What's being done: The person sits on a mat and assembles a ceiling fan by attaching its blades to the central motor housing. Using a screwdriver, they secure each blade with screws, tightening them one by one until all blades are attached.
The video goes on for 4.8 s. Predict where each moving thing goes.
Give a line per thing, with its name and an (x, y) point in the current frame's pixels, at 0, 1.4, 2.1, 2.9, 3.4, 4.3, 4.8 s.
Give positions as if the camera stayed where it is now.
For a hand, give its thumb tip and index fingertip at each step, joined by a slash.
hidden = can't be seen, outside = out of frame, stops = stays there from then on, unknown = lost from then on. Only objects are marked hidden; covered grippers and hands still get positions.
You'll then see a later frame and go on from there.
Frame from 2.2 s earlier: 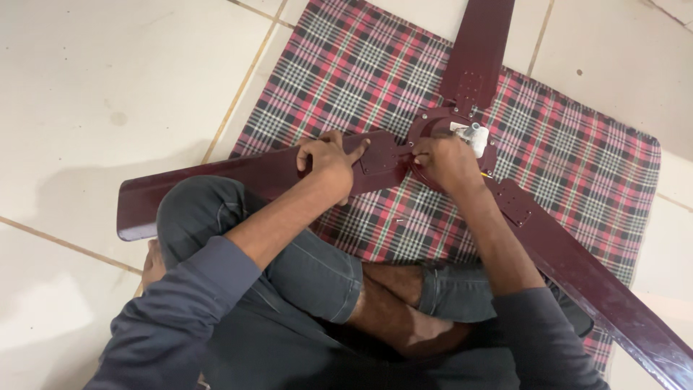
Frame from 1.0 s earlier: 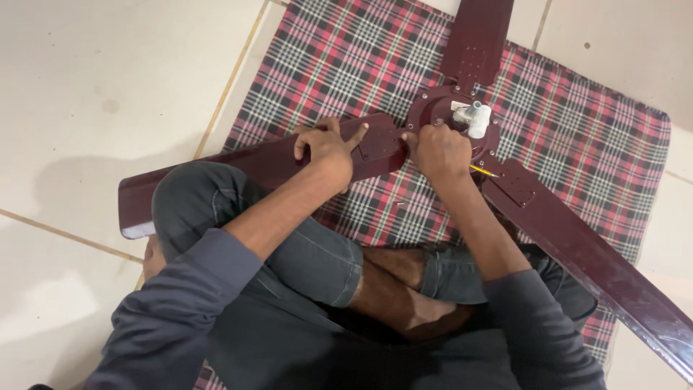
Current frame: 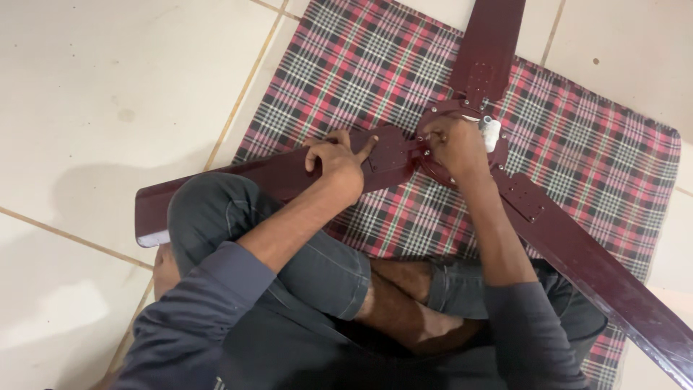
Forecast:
yellow-handled screwdriver: hidden (486, 147) (485, 157) (476, 138) (459, 143) (445, 142) (441, 143)
right hand: (432, 136)/(428, 127) (430, 139)/(429, 136) (419, 140)/(426, 142) (465, 132)/(468, 112) (460, 131)/(466, 118) (448, 137)/(448, 110) (439, 133)/(440, 105)

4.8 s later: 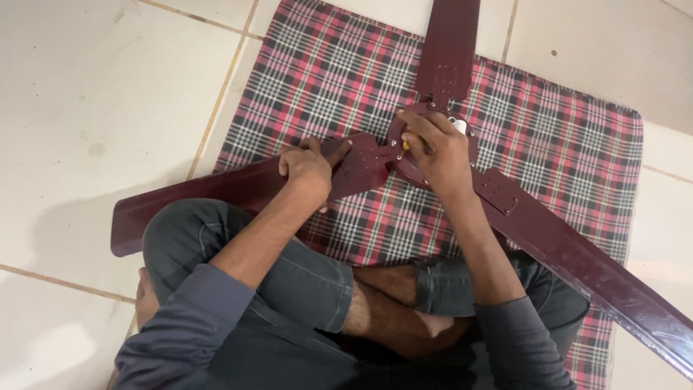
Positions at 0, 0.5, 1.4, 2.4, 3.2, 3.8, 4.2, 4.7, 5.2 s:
yellow-handled screwdriver: (407, 143) (411, 141) (408, 145) (393, 144) (405, 142) (399, 143) (393, 140) (403, 146) (411, 150)
left hand: (318, 214)/(344, 140) (318, 212)/(345, 136) (314, 207)/(346, 137) (315, 205)/(344, 139) (316, 201)/(344, 140) (313, 203)/(343, 140) stops
right hand: (404, 134)/(401, 107) (397, 136)/(401, 108) (404, 143)/(398, 121) (386, 145)/(384, 131) (404, 140)/(403, 130) (396, 145)/(398, 136) (400, 148)/(394, 131) (398, 141)/(409, 137) (409, 139)/(427, 142)

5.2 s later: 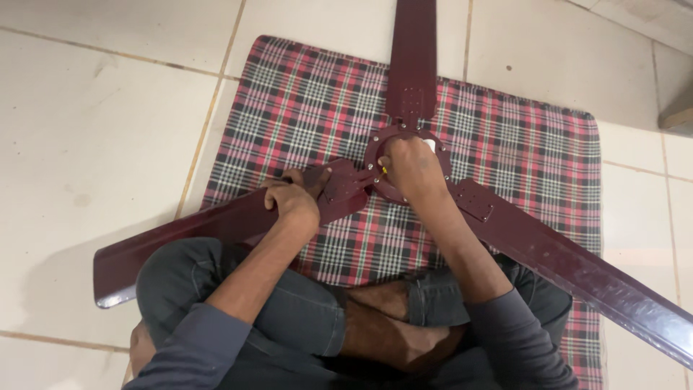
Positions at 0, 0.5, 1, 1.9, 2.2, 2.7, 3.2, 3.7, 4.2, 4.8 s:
right hand: (382, 159)/(399, 161) (373, 169)/(388, 163) (385, 175)/(395, 156) (379, 165)/(384, 167) (386, 170)/(383, 159) (381, 173)/(391, 166) (383, 180)/(385, 166) (389, 171)/(389, 171) (385, 178)/(383, 160) (382, 170)/(383, 173)

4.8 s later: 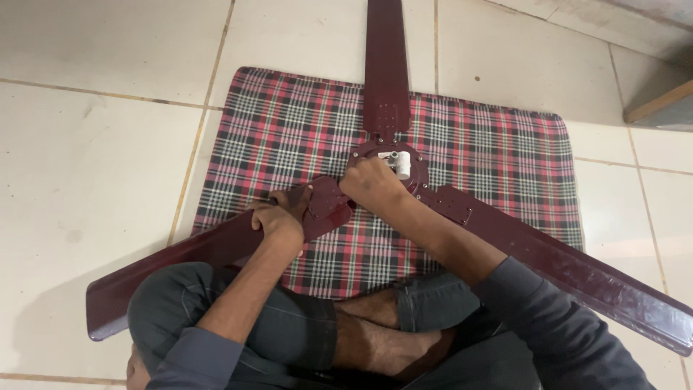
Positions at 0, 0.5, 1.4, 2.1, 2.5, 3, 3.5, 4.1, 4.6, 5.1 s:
yellow-handled screwdriver: (351, 188) (351, 193) (352, 194) (366, 165) (363, 168) (362, 166) (355, 166) stops
left hand: (290, 252)/(303, 186) (295, 254)/(304, 186) (293, 254)/(303, 185) (283, 251)/(302, 185) (285, 249)/(304, 184) (287, 252)/(305, 184) (309, 241)/(306, 183) (352, 163)/(351, 154) (350, 172)/(351, 163) (353, 168)/(354, 162)
right hand: (359, 183)/(361, 187) (357, 192)/(359, 195) (361, 194)/(361, 195) (369, 164)/(369, 154) (365, 166)/(363, 152) (360, 164)/(359, 152) (350, 164)/(351, 150) (353, 155)/(352, 145) (344, 160)/(354, 153) (345, 158)/(361, 157)

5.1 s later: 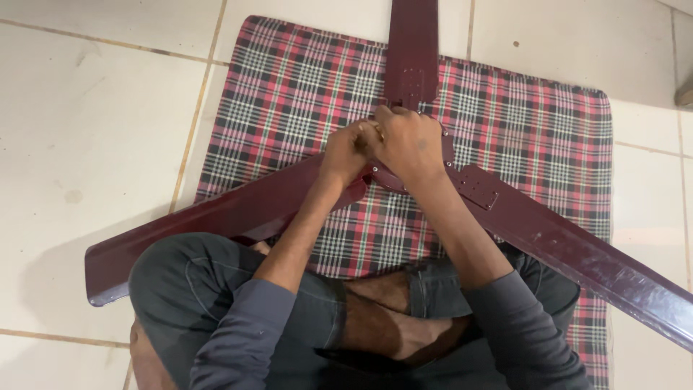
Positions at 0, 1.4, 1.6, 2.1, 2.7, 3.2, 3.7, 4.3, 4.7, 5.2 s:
yellow-handled screwdriver: (375, 134) (360, 150) (357, 146) (361, 151) (364, 145) (365, 142) (363, 154) (363, 149) (362, 151) (360, 156)
left hand: (373, 138)/(374, 131) (373, 146)/(375, 133) (365, 145)/(369, 144) (365, 145)/(372, 136) (366, 143)/(373, 132) (367, 147)/(373, 139) (367, 149)/(371, 140) (367, 150)/(370, 141) (367, 151)/(374, 142) (363, 152)/(368, 151)
right hand: (365, 127)/(383, 126) (368, 133)/(375, 124) (362, 136)/(369, 125) (368, 140)/(372, 126) (376, 138)/(375, 123) (370, 135)/(373, 125) (364, 141)/(366, 127) (375, 143)/(365, 131) (377, 148)/(374, 135) (366, 152)/(363, 139)

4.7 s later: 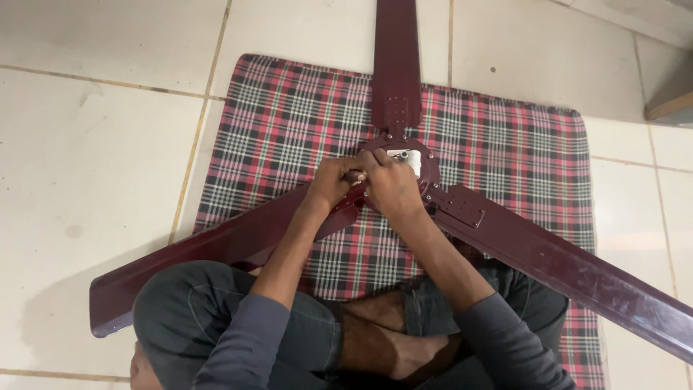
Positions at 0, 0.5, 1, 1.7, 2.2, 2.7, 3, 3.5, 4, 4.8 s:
yellow-handled screwdriver: (356, 175) (355, 181) (355, 185) (400, 247) (416, 239) (416, 184) (390, 171) (382, 174) (374, 182) (383, 180)
left hand: (361, 175)/(367, 167) (357, 176)/(361, 176) (351, 187)/(361, 174) (361, 207)/(355, 184) (363, 233)/(355, 172) (362, 231)/(363, 174) (363, 228)/(363, 174) (362, 229)/(362, 177) (362, 223)/(363, 179) (374, 174)/(376, 148)
right hand: (370, 173)/(367, 160) (360, 176)/(356, 164) (367, 185)/(363, 167) (410, 249)/(407, 246) (415, 239)/(414, 233) (409, 183)/(419, 167) (383, 175)/(388, 153) (376, 179)/(377, 152) (368, 175)/(364, 171) (382, 174)/(376, 174)

